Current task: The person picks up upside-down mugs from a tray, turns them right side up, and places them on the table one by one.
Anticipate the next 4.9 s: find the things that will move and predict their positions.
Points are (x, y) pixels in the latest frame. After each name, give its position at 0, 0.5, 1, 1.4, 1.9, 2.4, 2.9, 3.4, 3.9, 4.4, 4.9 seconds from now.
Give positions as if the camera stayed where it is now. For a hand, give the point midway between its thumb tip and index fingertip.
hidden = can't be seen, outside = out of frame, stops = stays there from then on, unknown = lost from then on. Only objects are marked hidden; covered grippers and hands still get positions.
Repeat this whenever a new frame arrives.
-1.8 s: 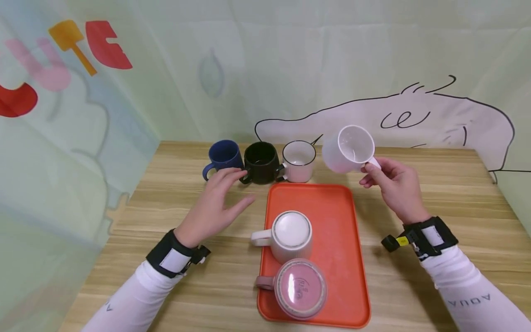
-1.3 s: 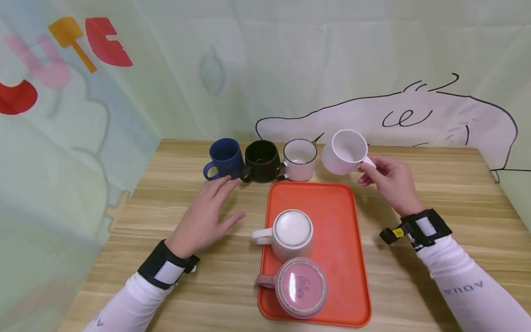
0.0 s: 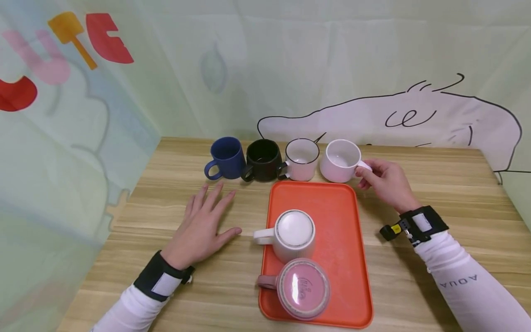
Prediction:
tall ribbed white mug: (294, 235) (294, 235) (294, 235) (294, 235) (294, 235) (294, 235) (294, 235) (294, 234) (296, 230) (305, 205) (314, 179)
right hand: (344, 168) (345, 168) (353, 165) (364, 171) (370, 192) (362, 213) (357, 223) (355, 228) (354, 229) (349, 223) (329, 206)

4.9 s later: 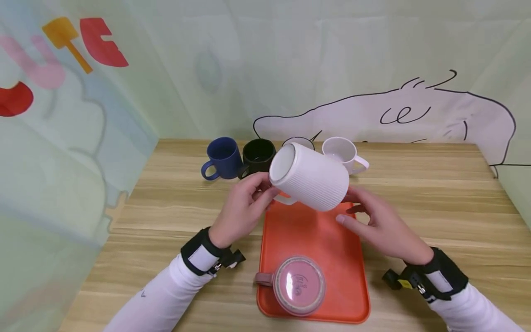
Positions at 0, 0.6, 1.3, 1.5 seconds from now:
tall ribbed white mug: (309, 177) (321, 166) (325, 163) (337, 159)
left hand: (271, 187) (286, 180) (287, 185) (282, 185)
right hand: (324, 203) (302, 187) (316, 189) (328, 187)

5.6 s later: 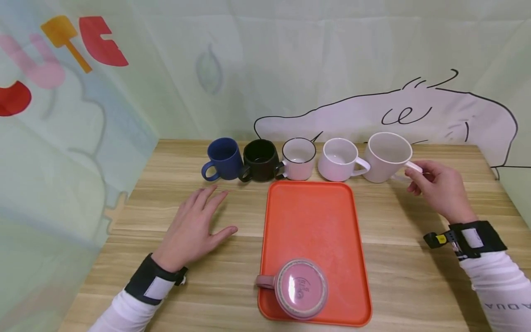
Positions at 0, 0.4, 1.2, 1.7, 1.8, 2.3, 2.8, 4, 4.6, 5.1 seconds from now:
pink ghost-patterned mug: (300, 288) (300, 288) (300, 288) (300, 288) (300, 288) (300, 288) (301, 287) (307, 221) (315, 192) (313, 188)
left hand: (223, 209) (223, 211) (235, 222) (248, 243) (251, 248) (260, 273) (266, 284) (269, 226) (285, 206) (290, 208)
right hand: (394, 169) (403, 166) (391, 177) (371, 204) (367, 210) (354, 233) (345, 244) (337, 234) (313, 224) (308, 218)

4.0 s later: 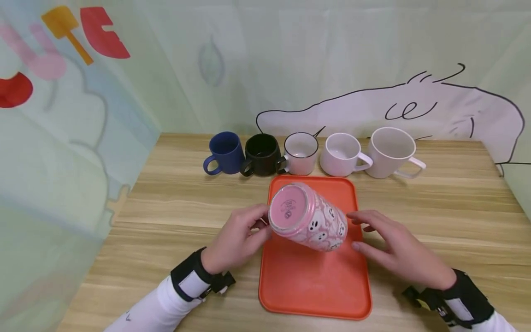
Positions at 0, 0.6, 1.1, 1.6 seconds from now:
pink ghost-patterned mug: (309, 217) (317, 187) (315, 184) hidden
left hand: (270, 221) (287, 201) (292, 203) unknown
right hand: (338, 230) (315, 219) (310, 213) unknown

